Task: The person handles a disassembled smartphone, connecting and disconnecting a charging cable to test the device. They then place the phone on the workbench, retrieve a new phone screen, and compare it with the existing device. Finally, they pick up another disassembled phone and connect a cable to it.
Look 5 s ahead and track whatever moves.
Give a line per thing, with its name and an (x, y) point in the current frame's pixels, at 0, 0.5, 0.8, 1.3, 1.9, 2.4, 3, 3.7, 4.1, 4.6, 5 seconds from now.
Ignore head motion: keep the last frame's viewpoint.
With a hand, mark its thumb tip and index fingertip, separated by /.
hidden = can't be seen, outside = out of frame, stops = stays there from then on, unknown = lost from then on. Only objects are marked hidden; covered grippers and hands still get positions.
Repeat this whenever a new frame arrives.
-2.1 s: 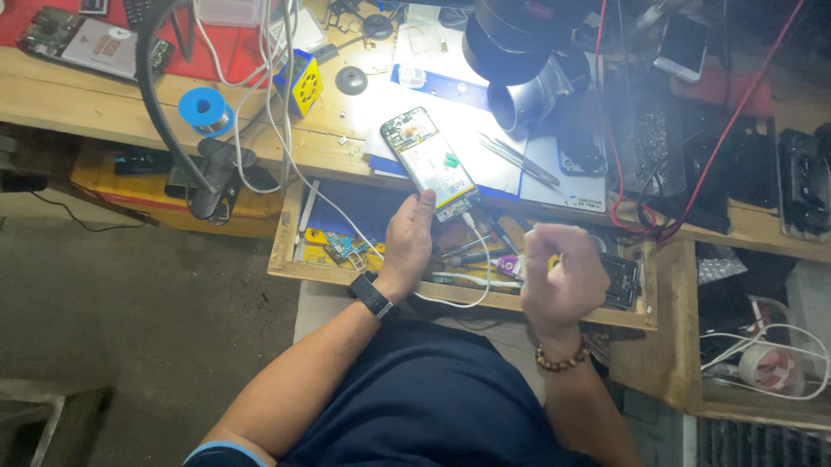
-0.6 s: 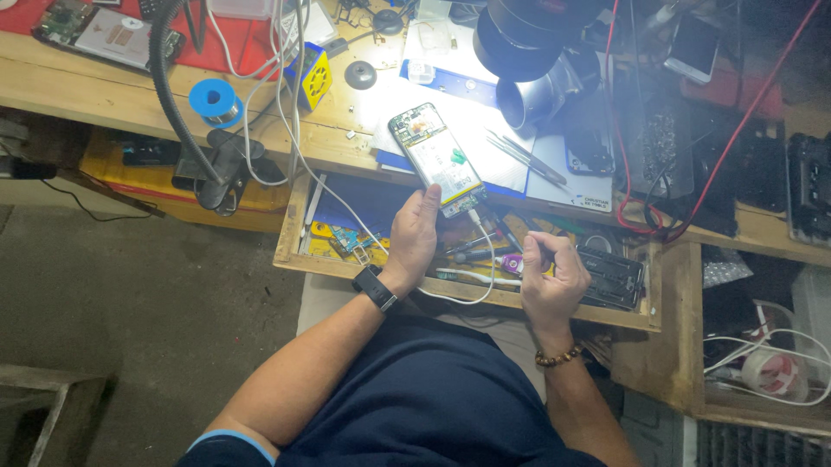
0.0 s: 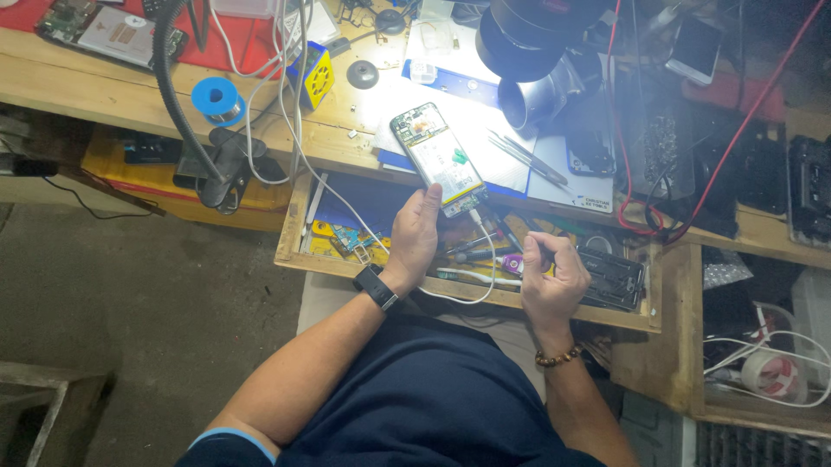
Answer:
left hand: (435, 187)/(450, 202) (435, 186)/(449, 202) (434, 187)/(449, 203) (433, 187)/(449, 204) (436, 187)/(452, 196) (436, 185)/(454, 195) (432, 186)/(448, 203) (431, 187)/(448, 204) (432, 186)/(449, 201) (473, 186)/(490, 189) (493, 193)/(506, 195)
right hand: (529, 237)/(533, 235) (528, 238)/(531, 236) (528, 238)/(532, 235) (528, 239)/(532, 236) (527, 236)/(532, 235) (527, 235)/(532, 234) (524, 237)/(528, 234) (523, 238)/(528, 235) (523, 237)/(528, 234) (582, 244)/(584, 252) (746, 283)/(749, 277)

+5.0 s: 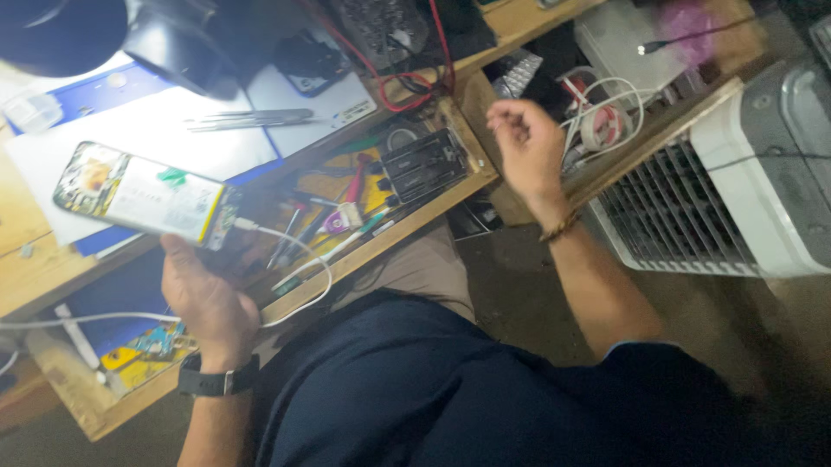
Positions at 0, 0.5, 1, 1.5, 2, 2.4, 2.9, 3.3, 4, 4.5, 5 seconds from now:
bubble wrap sleeve with handwriting: (518, 74) (520, 74) (523, 70) (524, 70) (559, 70) (608, 113) (345, 232) (317, 225) (385, 171) (525, 113) (541, 109)
black replacement phone screen: hidden hidden hidden hidden (578, 60) (624, 105) (330, 238) (277, 250) (197, 290) (181, 288) (198, 310)
left hand: (164, 241)/(202, 217) (203, 226)/(224, 201) (211, 222)/(229, 202) (206, 219)/(227, 201) (202, 218)/(224, 202) (159, 259)/(190, 262) (250, 278)/(247, 251) (189, 291)/(190, 269) (123, 319)/(131, 311) (87, 327)/(105, 317) (98, 339)/(117, 319)
right hand: (494, 114)/(492, 106) (541, 55)/(542, 45) (529, 88)/(560, 80) (527, 52)/(538, 44) (595, 55)/(604, 46) (663, 124)/(668, 102) (396, 212)/(390, 194) (346, 201)/(349, 200) (369, 175)/(372, 177) (534, 115)/(539, 115) (515, 143)/(534, 123)

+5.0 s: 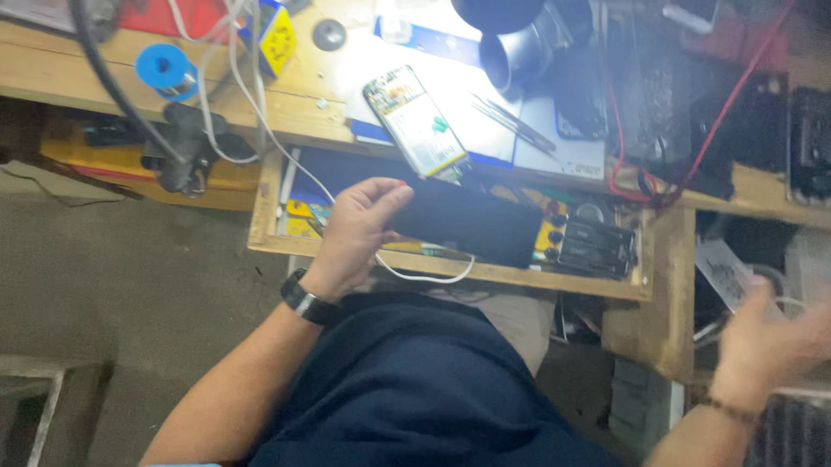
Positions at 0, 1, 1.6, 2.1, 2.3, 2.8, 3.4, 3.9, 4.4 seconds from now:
disassembled smartphone with exposed battery: (414, 122) (414, 122) (414, 122) (429, 139) (414, 126) (397, 128) stops
bubble wrap sleeve with handwriting: (727, 275) (740, 286) stops
black replacement phone screen: (465, 222) (509, 211) (510, 223) (535, 196) (527, 179) (484, 142) (450, 192) (376, 183) (333, 155)
left hand: (405, 192)/(413, 189) (434, 264)/(449, 243) (395, 182)/(421, 156) (396, 146)/(442, 106) (401, 146)/(426, 84) (400, 157)/(413, 97) (412, 162)/(431, 132) (401, 195)/(371, 123) (376, 183)/(341, 118)
right hand: (749, 284)/(784, 281) (540, 228)/(488, 201) (515, 235)/(501, 201) (533, 205)/(527, 180) (542, 181)/(514, 168) (518, 127)/(465, 146) (439, 157)/(420, 191) (394, 92)/(392, 86) (333, 62)/(335, 56)

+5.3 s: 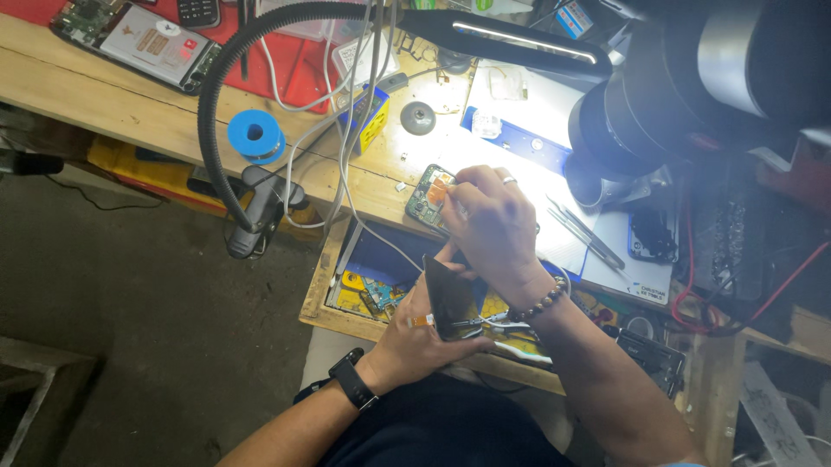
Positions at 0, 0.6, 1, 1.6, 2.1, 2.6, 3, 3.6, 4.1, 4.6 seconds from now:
white charging cable: (415, 265) (415, 265) (415, 265) (540, 328) (536, 323) (466, 295) stops
black replacement phone screen: (452, 300) (456, 302) (478, 310) (509, 308) (507, 304) (539, 329) (539, 265) (538, 254) (562, 265) (568, 268)
left hand: (494, 347)/(460, 254) (495, 357)/(463, 266) (520, 362)/(499, 283) (550, 365)/(538, 282) (543, 361)/(533, 274) (553, 372)/(550, 282) (536, 351)/(528, 263) (428, 252)/(428, 229) (436, 240)/(447, 223) (435, 235)/(448, 220)
right hand: (448, 198)/(455, 201) (490, 207)/(491, 188) (585, 274)/(592, 258) (567, 265)/(573, 257) (567, 277)/(574, 269) (548, 378)/(570, 284) (520, 317)/(542, 246) (529, 289)/(542, 229) (555, 299)/(565, 238) (569, 300)/(577, 241)

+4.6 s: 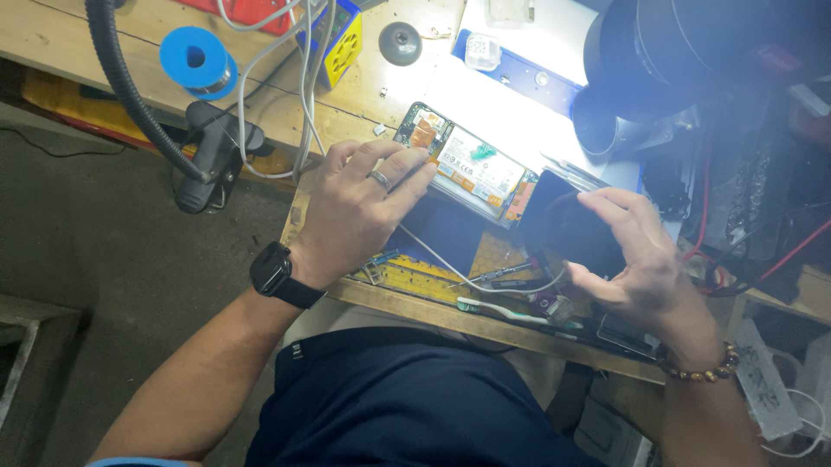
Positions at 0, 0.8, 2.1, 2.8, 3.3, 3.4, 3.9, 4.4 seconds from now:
black replacement phone screen: (571, 228) (573, 227) (597, 221) stops
left hand: (411, 189)/(427, 170) (420, 190)/(431, 168) (426, 188)/(433, 163) (427, 183)/(428, 150) (433, 181)/(433, 151) (434, 183)/(432, 153) (431, 183)/(431, 154) (425, 187)/(428, 152)
right hand: (570, 266)/(585, 197) (579, 264)/(590, 197) (475, 182)/(456, 162) (461, 173)/(453, 156) (465, 171)/(459, 154) (467, 173)/(459, 155) (461, 167)/(459, 144) (450, 166)/(442, 138)

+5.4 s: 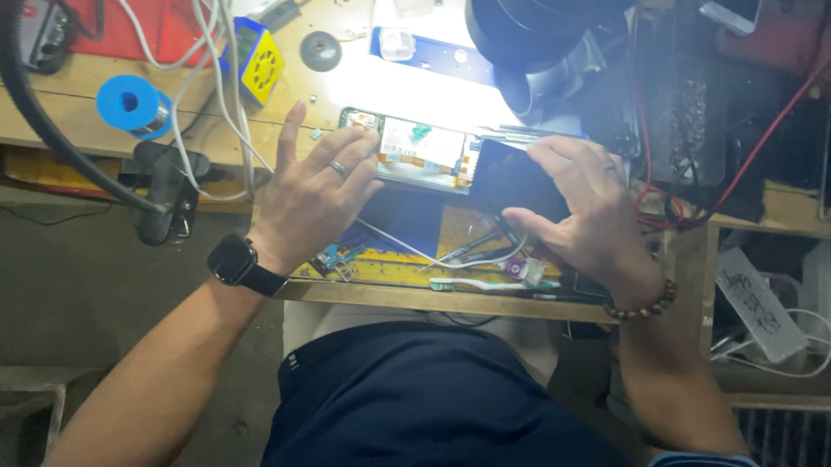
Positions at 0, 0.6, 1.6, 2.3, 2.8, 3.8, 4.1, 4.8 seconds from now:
black replacement phone screen: (530, 182) (538, 188) (422, 153) (421, 144) (419, 143) (423, 151) (419, 153) (515, 165)
left hand: (377, 184)/(369, 168) (376, 190)/(373, 174) (407, 189)/(416, 106) (414, 175)/(424, 101) (409, 172)/(417, 97) (399, 182)/(408, 96) (387, 194)/(392, 103) (491, 208)/(514, 126)
right hand: (512, 215)/(532, 148) (528, 224)/(545, 160) (490, 197)/(520, 131) (517, 167)/(522, 156) (509, 162)/(510, 153) (504, 166)/(507, 145) (489, 183)/(500, 143) (609, 165)/(580, 152)

